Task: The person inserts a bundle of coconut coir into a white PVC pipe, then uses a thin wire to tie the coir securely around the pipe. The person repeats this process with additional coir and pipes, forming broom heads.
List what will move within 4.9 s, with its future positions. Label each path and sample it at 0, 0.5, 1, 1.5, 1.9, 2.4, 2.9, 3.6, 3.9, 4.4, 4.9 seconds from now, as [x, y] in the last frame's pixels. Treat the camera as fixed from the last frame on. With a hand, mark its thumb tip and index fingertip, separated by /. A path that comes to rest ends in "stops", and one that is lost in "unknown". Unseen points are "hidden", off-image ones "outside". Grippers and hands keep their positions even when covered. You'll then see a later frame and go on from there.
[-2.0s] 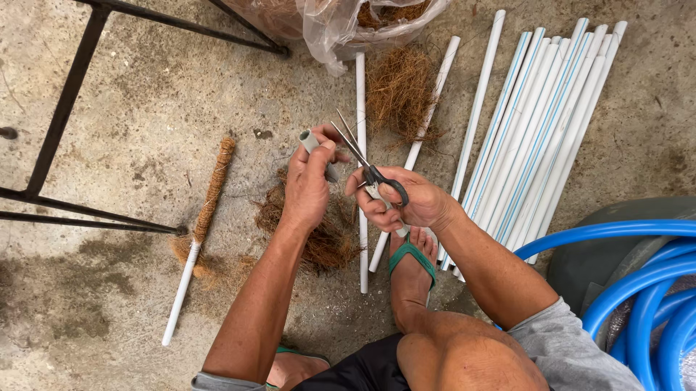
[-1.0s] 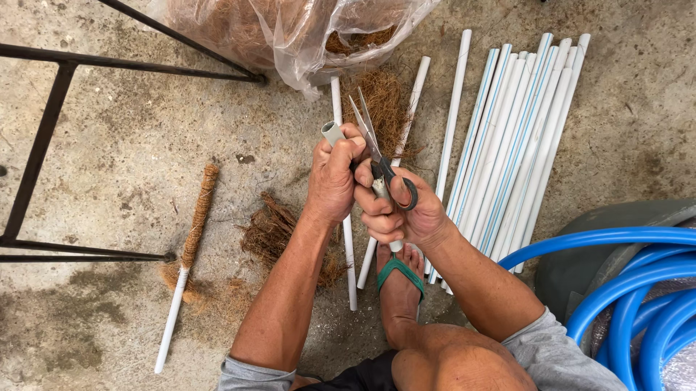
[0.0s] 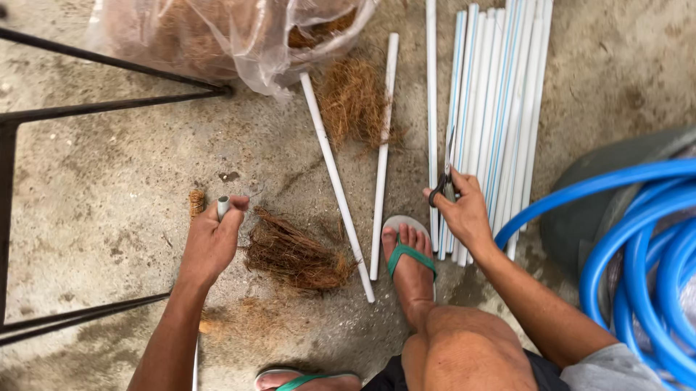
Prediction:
black-handled scissors: [447, 176] [455, 179] [414, 183] [419, 209] [409, 262] stops
short grey pipe spool with black wire: [223, 207] [218, 210] [194, 255] [188, 303] [321, 325] [384, 335] [371, 353] [369, 362] [376, 316] [411, 293] [409, 324]
short grey pipe spool with pale string: [449, 191] [468, 200] [441, 211] [437, 257] [434, 289] stops
white PVC pipe wrapped with coir: [198, 202] [198, 202] [198, 202] [198, 202] [198, 202] [198, 202] [198, 202] [198, 202] [198, 202] [208, 284] [214, 284]
left hand: [236, 216]/[248, 204] [232, 214]/[246, 216] [208, 242]/[208, 250] [207, 285]/[217, 301] [316, 285]/[330, 287] [351, 297]/[364, 274] [359, 358]/[365, 338] [351, 368]/[358, 355] [259, 304]/[252, 298] [219, 293]/[191, 285] [220, 289]/[213, 282]
right hand: [425, 191]/[442, 180] [431, 197]/[468, 183] [402, 214]/[429, 207] [415, 234]/[421, 227] [362, 337]/[370, 319] [376, 316]/[380, 288] [380, 357]/[371, 307] [376, 370]/[361, 353] [379, 327]/[369, 313] [424, 294]/[410, 287] [375, 294]/[379, 276]

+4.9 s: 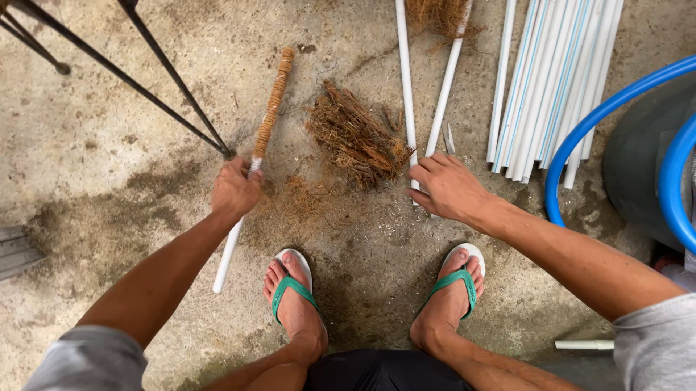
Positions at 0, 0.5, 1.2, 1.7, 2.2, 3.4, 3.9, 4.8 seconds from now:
white PVC pipe wrapped with coir: [257, 162] [359, 175] [356, 148] [402, 149] [377, 195] [371, 177] [372, 194] [370, 213]
left hand: [260, 172]/[252, 170] [350, 190]/[355, 185] [360, 187]/[370, 178] [280, 202]/[281, 132] [306, 87]/[320, 66] [377, 131]/[375, 109] [368, 121]/[374, 87] [356, 141]/[361, 107]
right hand: [410, 195]/[417, 179] [378, 168]/[353, 147] [360, 182]/[361, 141] [398, 172]/[405, 155] [377, 206]/[376, 197] [362, 192]/[360, 181] [380, 153]/[374, 113] [388, 87]/[377, 82]

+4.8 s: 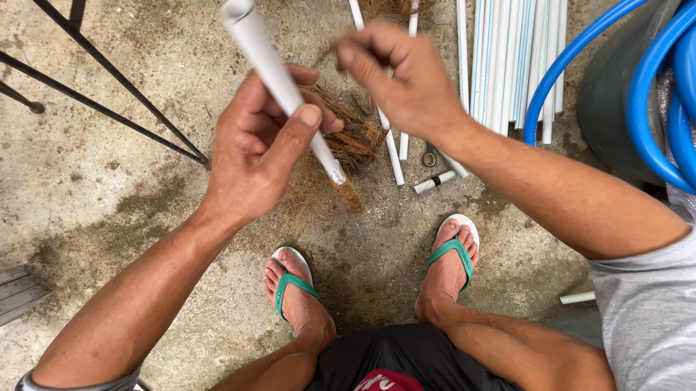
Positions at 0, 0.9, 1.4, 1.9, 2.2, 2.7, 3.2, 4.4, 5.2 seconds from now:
white PVC pipe wrapped with coir: [334, 172] [323, 183] [316, 175] [311, 173] [308, 174] [305, 172] [317, 173] [310, 171] [309, 171]
tuft of brown coconut coir: hidden [335, 98] [319, 73] [321, 87] [337, 70] [348, 55] [322, 88] [298, 106] [298, 109]
left hand: [316, 110]/[316, 76] [285, 98]/[291, 117] [310, 99]/[285, 71] [296, 100]/[289, 103] [300, 106]/[271, 91] [299, 108]/[250, 79] [321, 105]/[314, 75] [302, 110]/[308, 91] [303, 114]/[307, 91]
right hand: [345, 58]/[335, 56] [358, 111]/[352, 94] [346, 96]/[334, 66] [359, 76]/[343, 52] [386, 45]/[375, 16] [387, 31]/outside [331, 105]/[317, 77] outside [344, 75]/[341, 74]

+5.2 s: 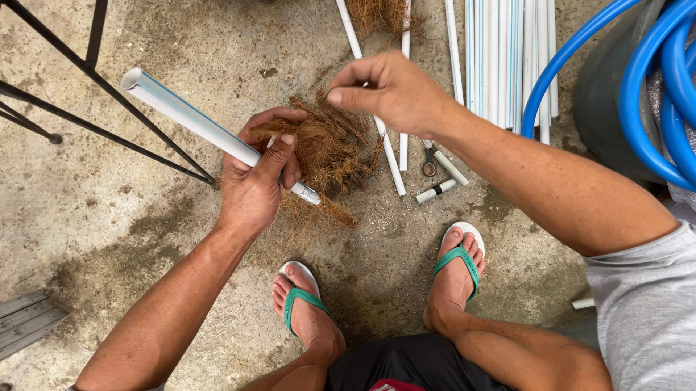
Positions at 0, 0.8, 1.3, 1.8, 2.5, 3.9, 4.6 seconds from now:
tuft of brown coconut coir: [291, 135] [290, 132] [294, 129] [297, 130] [304, 133] [322, 134] [316, 129]
left hand: [295, 138]/[299, 118] [287, 140]/[286, 118] [290, 140]/[291, 119] [296, 138]/[297, 117] [302, 143]/[304, 120] [310, 146]/[308, 124] [318, 139]/[304, 147]

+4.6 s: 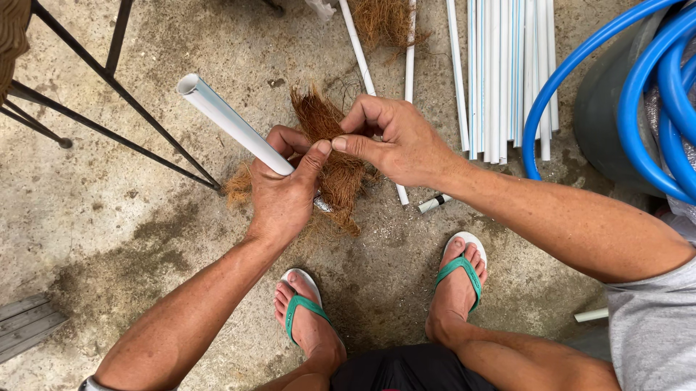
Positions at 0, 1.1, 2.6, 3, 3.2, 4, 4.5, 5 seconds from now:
white PVC pipe wrapped with coir: [320, 202] [319, 188] [313, 198] [316, 197] [318, 199] [314, 189] [318, 199] [298, 213]
tuft of brown coconut coir: [324, 136] [331, 113] [333, 116] [328, 114] [329, 114] [321, 102] [334, 109] [278, 135]
left hand: [326, 146]/[312, 153] [323, 126]/[311, 138] [316, 130]/[304, 132] [322, 131]/[317, 140] [320, 128]/[312, 143] [320, 121]/[309, 132] [329, 138]/[320, 145] [297, 150]/[288, 160]
right hand: [338, 146]/[350, 144] [349, 72]/[347, 81] [332, 130]/[336, 98] [332, 129]/[332, 128] [331, 117]/[325, 118] [324, 98]/[325, 105] [395, 25]/[389, 29] [483, 4]/[482, 15]

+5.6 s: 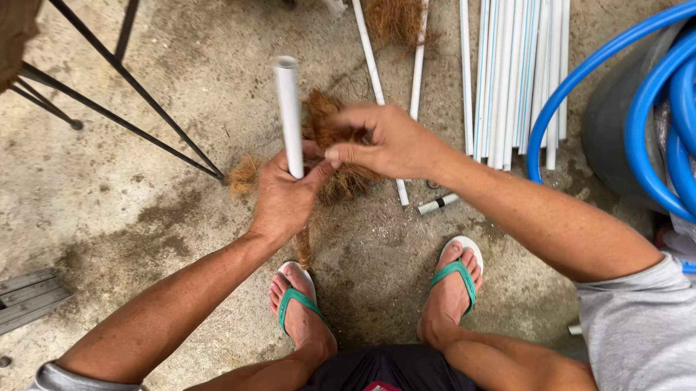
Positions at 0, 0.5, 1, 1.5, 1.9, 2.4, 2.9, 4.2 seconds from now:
white PVC pipe wrapped with coir: [297, 174] [345, 195] [391, 188] [392, 189] [394, 188] [402, 184] [400, 193] [407, 193]
tuft of brown coconut coir: [326, 136] [384, 119] [419, 123] [418, 130] [434, 126] [447, 143] [445, 138] [461, 140]
left hand: [336, 164]/[325, 164] [380, 134]/[369, 127] [410, 133]/[405, 129] [406, 131]/[400, 127] [427, 135]/[417, 131] [439, 132]/[428, 139] [441, 143]/[433, 144] [450, 142]/[444, 136]
right hand: [335, 151]/[333, 137] [385, 129]/[377, 126] [414, 138]/[410, 138] [432, 133]/[427, 129] [428, 146]/[425, 141] [457, 146]/[459, 149] [442, 158]/[440, 156] [461, 148]/[455, 142]

